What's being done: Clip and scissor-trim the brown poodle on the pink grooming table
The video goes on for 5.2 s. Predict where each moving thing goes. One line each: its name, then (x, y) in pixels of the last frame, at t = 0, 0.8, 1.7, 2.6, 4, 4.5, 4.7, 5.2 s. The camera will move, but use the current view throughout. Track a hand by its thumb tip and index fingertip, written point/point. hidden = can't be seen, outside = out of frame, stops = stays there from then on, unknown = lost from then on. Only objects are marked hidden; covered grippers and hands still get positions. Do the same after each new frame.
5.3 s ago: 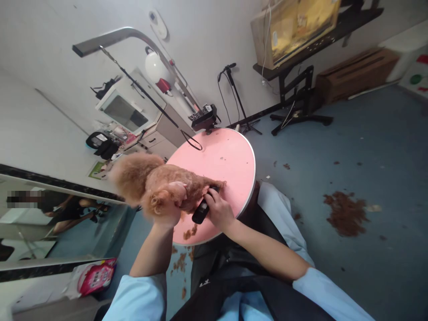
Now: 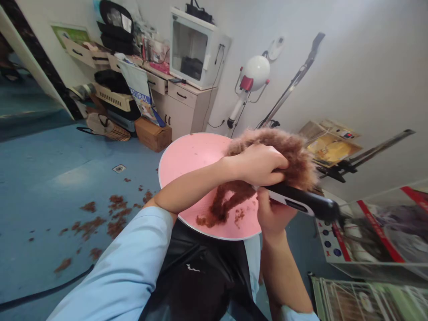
black and silver electric clipper: (300, 200) (274, 215) (211, 213) (235, 222) (251, 220) (260, 204) (249, 208) (268, 193)
brown poodle: (267, 165) (256, 167) (259, 174) (252, 174) (242, 172) (240, 167) (238, 164) (234, 162)
left hand: (280, 174)/(271, 178) (229, 170)/(230, 177) (223, 187)/(210, 199) (200, 207)/(191, 219) (202, 217)/(196, 229) (207, 217)/(202, 229) (206, 218)/(202, 229) (202, 215)/(198, 224)
right hand: (256, 191)/(265, 186) (250, 205)/(269, 200) (212, 200)/(210, 194) (226, 215)/(234, 206) (239, 213)/(246, 206) (244, 201)/(248, 197) (241, 208)/(244, 203) (255, 195)/(261, 188)

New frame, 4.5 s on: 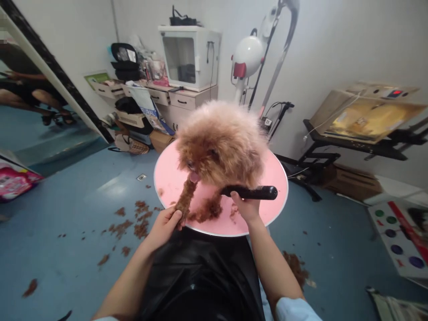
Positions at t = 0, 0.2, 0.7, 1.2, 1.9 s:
black and silver electric clipper: (250, 193) (238, 199) (255, 178) (262, 175) (262, 173)
brown poodle: (221, 153) (219, 152) (215, 150) (208, 150) (210, 153)
right hand: (231, 191)/(237, 187) (229, 199)/(233, 194) (239, 182)/(246, 173) (243, 177)/(250, 170) (246, 176)/(253, 169)

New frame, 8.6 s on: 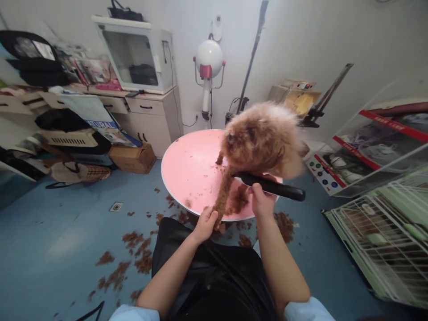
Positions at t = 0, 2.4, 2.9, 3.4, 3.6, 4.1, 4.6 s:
black and silver electric clipper: (270, 186) (246, 199) (292, 189) (248, 170) (251, 137) (228, 149) (227, 160)
brown poodle: (259, 147) (253, 153) (260, 153) (267, 144) (259, 140) (263, 145) (267, 149)
left hand: (218, 209)/(218, 217) (217, 217)/(218, 222) (238, 223)/(239, 227) (246, 217)/(250, 218) (245, 215)/(249, 217) (244, 217)/(248, 218) (244, 219)/(247, 219)
right hand: (255, 182)/(262, 176) (249, 186)/(253, 188) (261, 189)/(264, 193) (233, 175)/(240, 168) (230, 156)/(239, 146) (224, 153)/(231, 145) (219, 171)/(222, 162)

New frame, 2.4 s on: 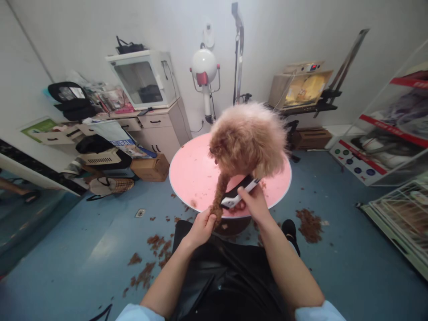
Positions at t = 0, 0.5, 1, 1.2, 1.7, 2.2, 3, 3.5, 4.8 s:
black and silver electric clipper: (239, 193) (283, 177) (236, 164) (233, 131) (218, 146) (220, 157) (219, 181) (283, 180) (230, 202)
brown poodle: (246, 147) (253, 146) (259, 136) (250, 133) (256, 137) (260, 141) (267, 142) (255, 144) (233, 147)
left hand: (216, 213)/(219, 218) (237, 218)/(239, 222) (248, 211)/(253, 213) (246, 210)/(251, 212) (246, 212)/(250, 213) (246, 214)/(250, 214) (240, 214)/(244, 216) (231, 213)/(231, 220) (201, 208)/(200, 215)
right hand: (241, 180)/(246, 182) (252, 181)/(256, 185) (223, 170)/(229, 163) (219, 152)/(226, 142) (214, 151)/(221, 142) (214, 168)/(217, 160) (219, 188)/(219, 181) (256, 179)/(268, 171) (228, 193)/(232, 181)

